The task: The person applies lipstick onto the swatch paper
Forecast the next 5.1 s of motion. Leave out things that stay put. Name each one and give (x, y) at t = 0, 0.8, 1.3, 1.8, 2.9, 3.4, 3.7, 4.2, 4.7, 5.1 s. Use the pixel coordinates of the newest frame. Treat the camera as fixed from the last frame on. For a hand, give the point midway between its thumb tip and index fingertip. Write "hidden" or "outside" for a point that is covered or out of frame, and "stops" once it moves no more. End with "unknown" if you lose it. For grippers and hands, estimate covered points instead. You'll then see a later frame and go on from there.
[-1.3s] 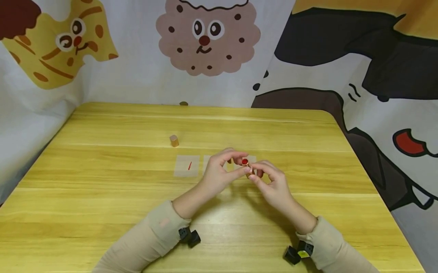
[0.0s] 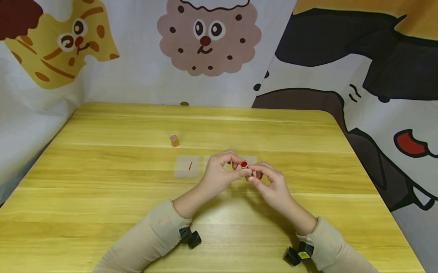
left hand: (250, 170) (249, 166) (231, 148) (210, 132) (182, 123) (177, 128) (178, 131) (177, 136) stops

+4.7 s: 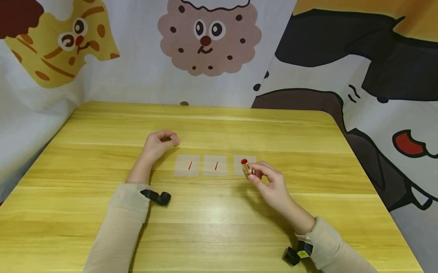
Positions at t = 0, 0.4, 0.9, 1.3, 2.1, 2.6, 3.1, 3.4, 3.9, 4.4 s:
rose-gold lipstick cap: (174, 140) (175, 140) (176, 136) (178, 133) (193, 130) (208, 136) (219, 145) (225, 150) (232, 156) (236, 160)
left hand: (177, 138) (178, 137) (178, 133) (181, 130) (197, 127) (214, 135) (225, 143) (231, 147) (238, 154) (241, 157)

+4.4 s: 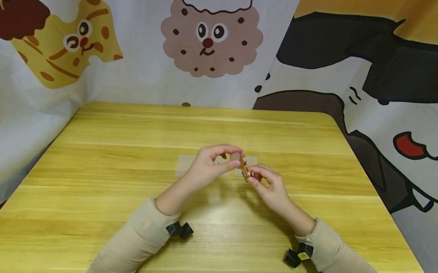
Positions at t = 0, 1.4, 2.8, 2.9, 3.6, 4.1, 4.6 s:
red lipstick in gold tube: (246, 171) (248, 174) (253, 171) (255, 169) (270, 162) (272, 164) (272, 166)
rose-gold lipstick cap: (237, 161) (242, 167) (251, 162) (253, 161) (269, 154) (273, 157) (273, 159)
left hand: (243, 158) (248, 165) (256, 159) (259, 158) (275, 151) (280, 153) (279, 156)
right hand: (247, 175) (247, 176) (254, 171) (256, 169) (270, 161) (274, 163) (272, 165)

